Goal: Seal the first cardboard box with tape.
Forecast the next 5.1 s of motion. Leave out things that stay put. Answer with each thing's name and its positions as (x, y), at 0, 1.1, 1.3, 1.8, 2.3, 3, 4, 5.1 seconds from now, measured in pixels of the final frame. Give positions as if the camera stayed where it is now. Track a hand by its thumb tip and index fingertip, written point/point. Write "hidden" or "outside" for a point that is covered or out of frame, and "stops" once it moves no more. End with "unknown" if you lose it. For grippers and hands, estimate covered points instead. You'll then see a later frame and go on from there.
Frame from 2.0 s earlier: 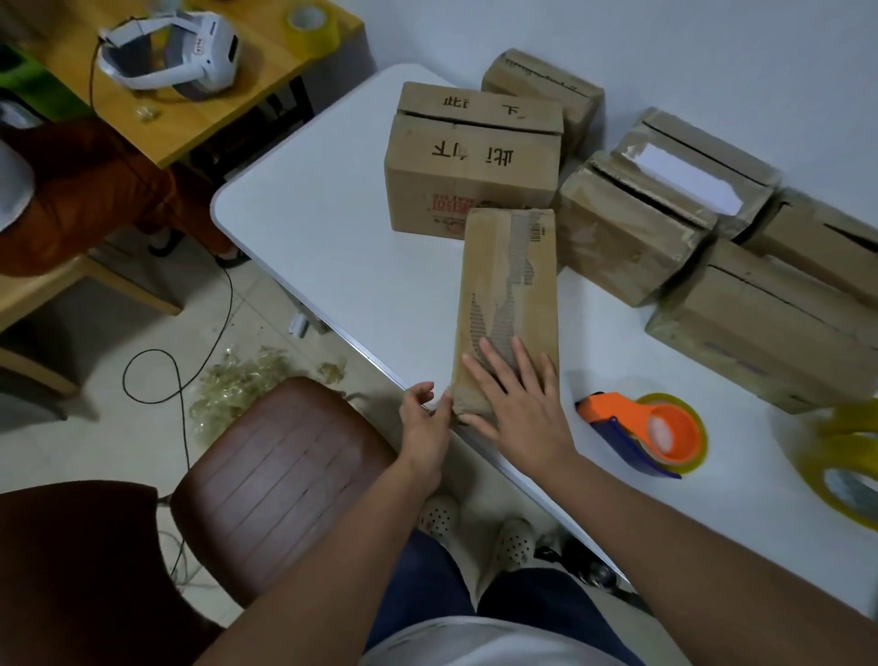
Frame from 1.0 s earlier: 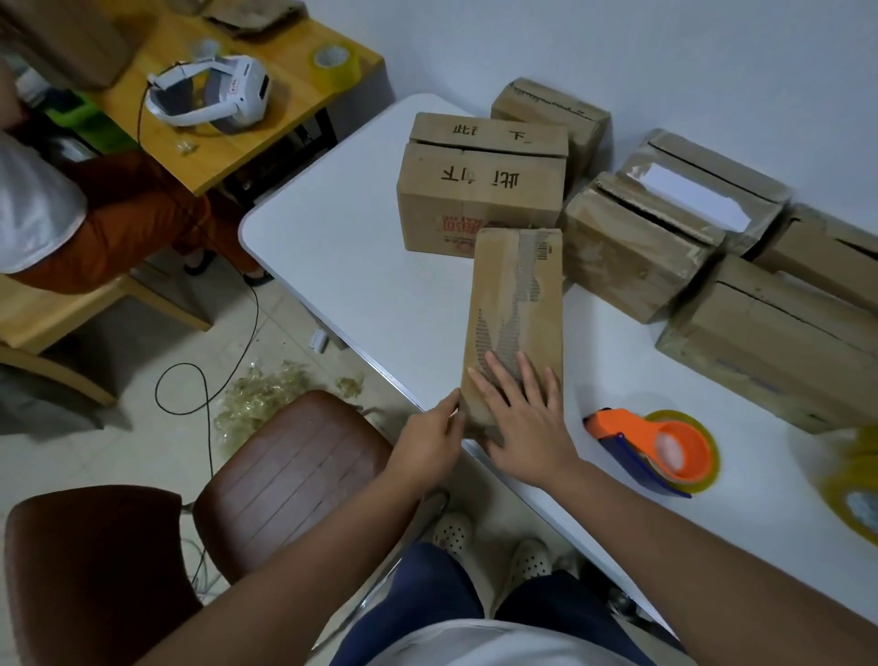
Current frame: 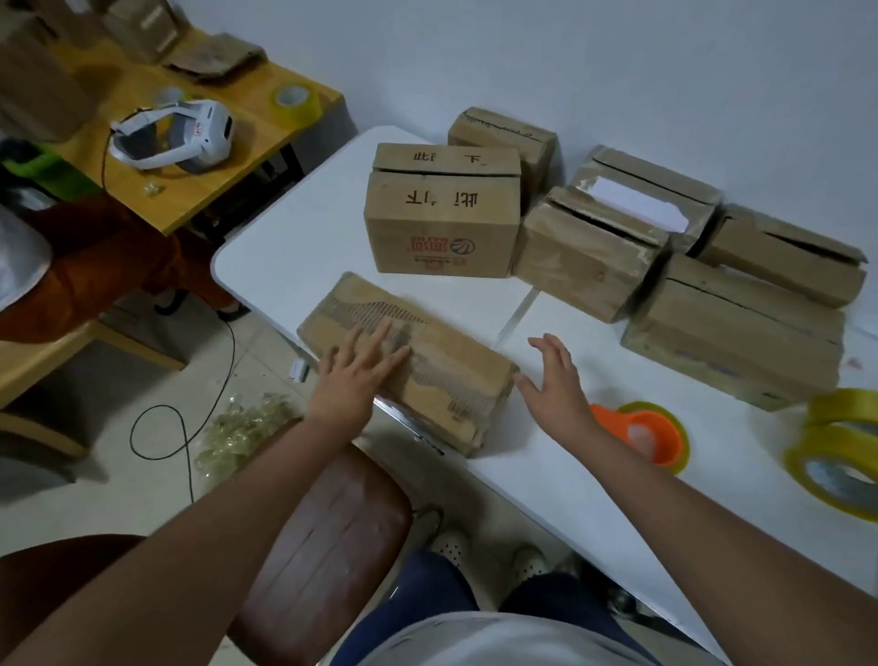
long narrow cardboard box with torn strip: (409, 363) (488, 344) (491, 339) (504, 342) (513, 340) stops
orange and blue tape dispenser: (639, 435) (629, 432) (630, 430) (635, 433) (635, 416) (612, 424) (618, 419) (653, 435)
left hand: (358, 390)/(404, 335) (480, 439)/(510, 385) (481, 433)/(500, 371) (497, 439)/(511, 382) (508, 423)/(526, 373) (531, 370)/(543, 388) (551, 382)/(563, 390) (469, 390)/(477, 405)
right hand: (518, 371)/(529, 341) (608, 447)/(635, 431) (602, 444)/(627, 432) (645, 424)/(641, 422) (646, 386)/(645, 414) (603, 396)/(610, 407) (612, 392)/(612, 396) (632, 411)/(645, 414)

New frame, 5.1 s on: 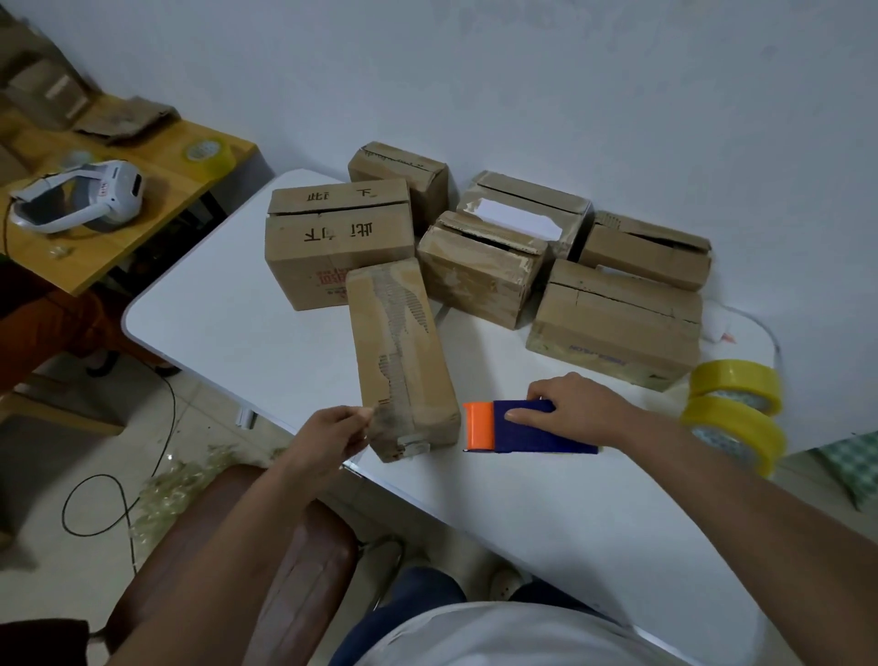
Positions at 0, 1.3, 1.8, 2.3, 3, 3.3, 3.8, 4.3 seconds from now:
long narrow cardboard box with torn strip: (402, 357) (402, 357) (391, 348) (390, 350) (380, 352) (387, 353) (390, 351) (377, 352)
orange and blue tape dispenser: (528, 427) (530, 399) (500, 416) (481, 442) (479, 444) (484, 443) (521, 445) (511, 433)
left hand: (365, 410)/(374, 423) (361, 430)/(336, 454) (353, 427)/(319, 442) (336, 421)/(311, 433) (326, 455)/(363, 411) (424, 410)/(433, 376) (421, 412)/(431, 379) (432, 416)/(422, 371)
right hand: (507, 408)/(528, 409) (498, 382)/(534, 387) (472, 398)/(514, 401) (459, 423)/(496, 428) (458, 426)/(496, 433) (461, 421)/(504, 437) (500, 423)/(540, 437) (502, 418)/(526, 417)

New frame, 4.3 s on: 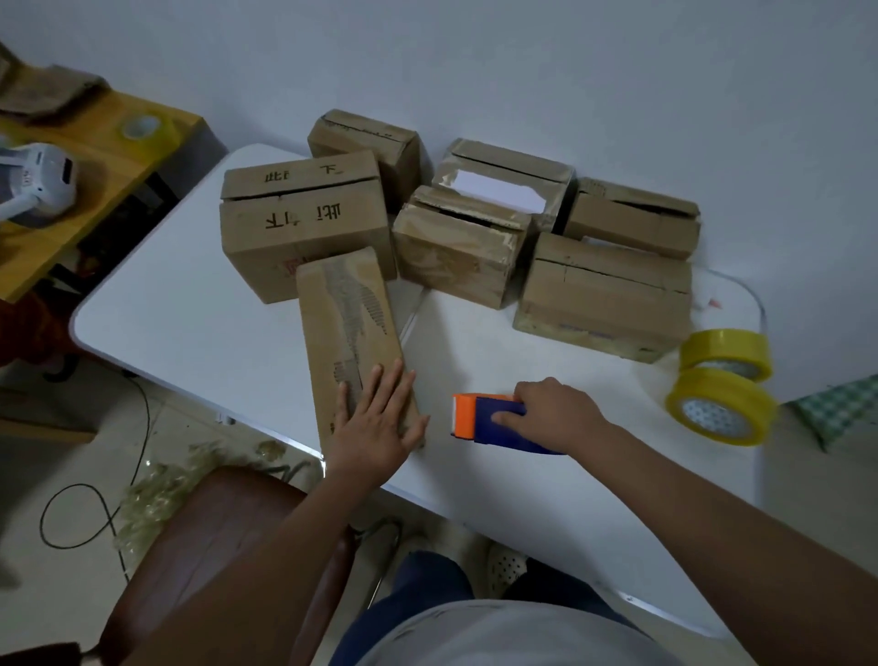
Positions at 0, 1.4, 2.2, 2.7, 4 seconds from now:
left hand: (421, 412)/(407, 365) (386, 422)/(397, 388) (407, 447)/(395, 382) (414, 433)/(391, 379) (294, 419)/(297, 411)
right hand: (495, 409)/(519, 404) (441, 411)/(442, 413) (453, 404)/(449, 414) (428, 398)/(424, 404) (390, 423)/(406, 377)

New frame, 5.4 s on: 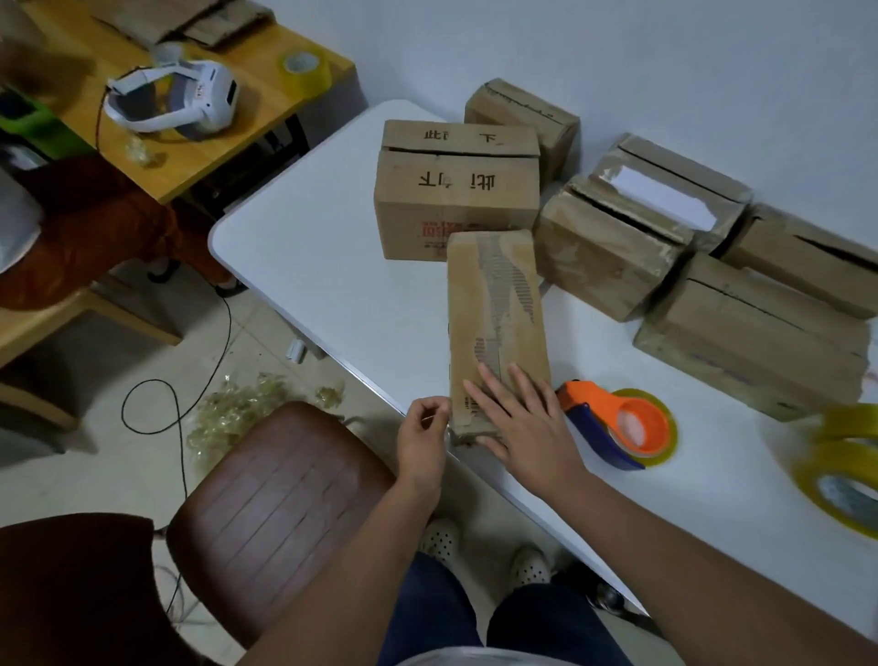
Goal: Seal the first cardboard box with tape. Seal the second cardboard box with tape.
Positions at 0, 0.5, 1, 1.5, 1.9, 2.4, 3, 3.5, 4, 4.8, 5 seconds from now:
long narrow cardboard box with torn strip: (498, 334) (501, 333) (500, 331) (498, 331) (471, 336) (422, 336) (337, 281) (325, 202) (312, 204) stops
cardboard box with Chinese characters: (457, 187) (457, 187) (457, 187) (457, 187) (457, 187) (457, 187) (457, 187) (458, 177) (447, 195) (468, 192) (467, 207)
left hand: (447, 407)/(451, 407) (432, 394)/(448, 402) (407, 417)/(412, 392) (467, 401)/(471, 398) (391, 379)/(384, 339) (399, 386)/(433, 331) (427, 321)/(389, 264) (341, 245)/(348, 201) (388, 198)/(380, 189) (416, 183)/(393, 163) (395, 203)/(379, 183)
right hand: (479, 437)/(473, 379) (478, 430)/(475, 373) (477, 425)/(477, 369) (489, 430)/(474, 371) (486, 418)/(474, 373) (571, 356)/(584, 325) (463, 297)/(455, 302) (509, 223)/(524, 214) (474, 236)/(485, 227) (525, 233)/(543, 236) (541, 228)/(551, 233)

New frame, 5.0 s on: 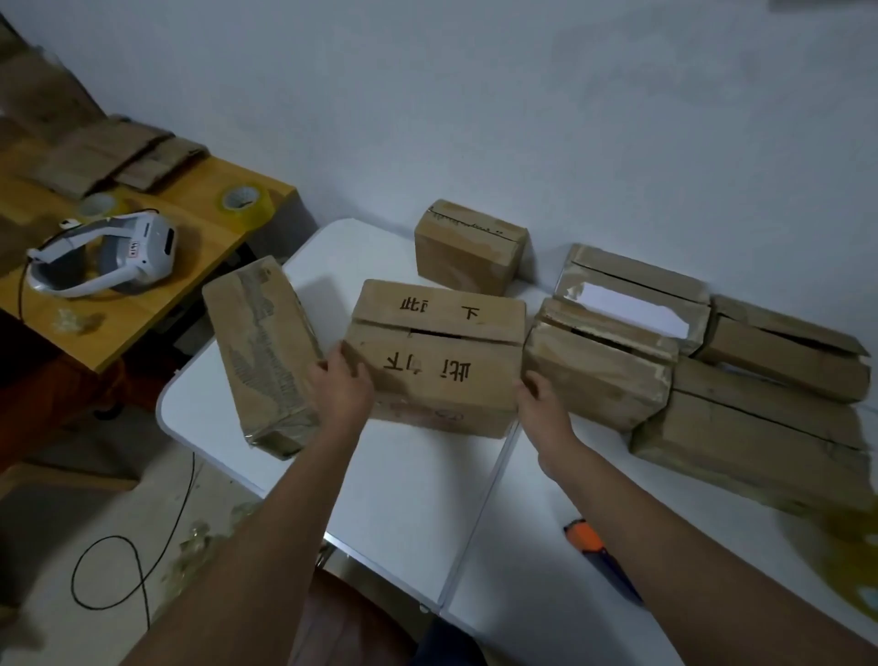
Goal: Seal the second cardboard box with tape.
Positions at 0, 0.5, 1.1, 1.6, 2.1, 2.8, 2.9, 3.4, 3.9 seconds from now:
orange and blue tape dispenser: (610, 560) (610, 560) (638, 559) (638, 533) (590, 478) (568, 509) (569, 508) (558, 510) (597, 512)
cardboard box with Chinese characters: (436, 356) (424, 405) (456, 483) (468, 495) (548, 526) stops
left hand: (360, 363)/(339, 342) (333, 397)/(330, 403) (414, 482)/(416, 446) (436, 499)/(440, 463) (509, 528)/(513, 495) (477, 452)/(498, 463) (487, 459)/(502, 465) (478, 470)/(488, 480) (423, 474)/(430, 475)
right hand: (517, 371)/(527, 366) (504, 418)/(510, 411) (629, 547)/(632, 534) (645, 551)/(652, 555) (619, 454)/(610, 480) (586, 493)/(575, 491) (583, 489)/(575, 490) (564, 492)/(566, 496) (580, 492)/(603, 493)

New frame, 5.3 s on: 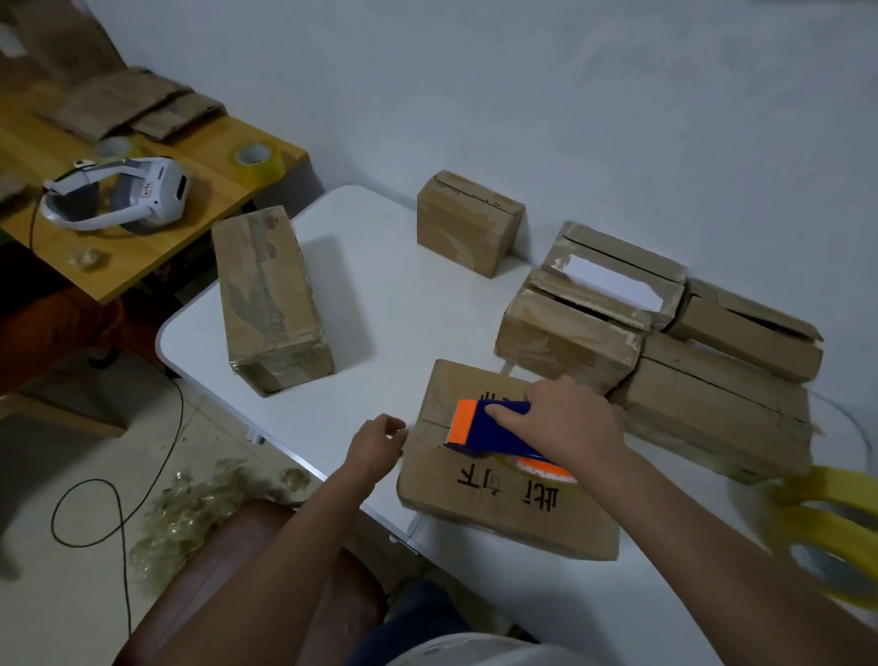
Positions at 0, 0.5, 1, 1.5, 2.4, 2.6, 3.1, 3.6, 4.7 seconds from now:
orange and blue tape dispenser: (509, 437) (512, 436) (574, 445) (632, 469) (612, 487) (607, 484) (571, 485) (633, 517) (660, 560)
cardboard box with Chinese characters: (510, 460) (513, 460) (516, 457) (513, 457) (486, 447) (472, 438) (462, 424) (469, 425) (469, 431)
left hand: (406, 426)/(401, 420) (426, 392)/(422, 373) (449, 385)/(434, 353) (451, 387)/(434, 356) (464, 386)/(457, 343) (495, 413)/(501, 374) (500, 420)/(495, 377) (504, 418)/(500, 376) (566, 463)/(529, 400)
right hand: (487, 399)/(536, 422) (490, 396)/(538, 420) (540, 410)/(594, 429) (608, 432)/(638, 447) (601, 456)/(625, 479) (598, 454)/(616, 479) (572, 457)/(580, 481) (633, 489)/(641, 514) (655, 528)/(675, 560)

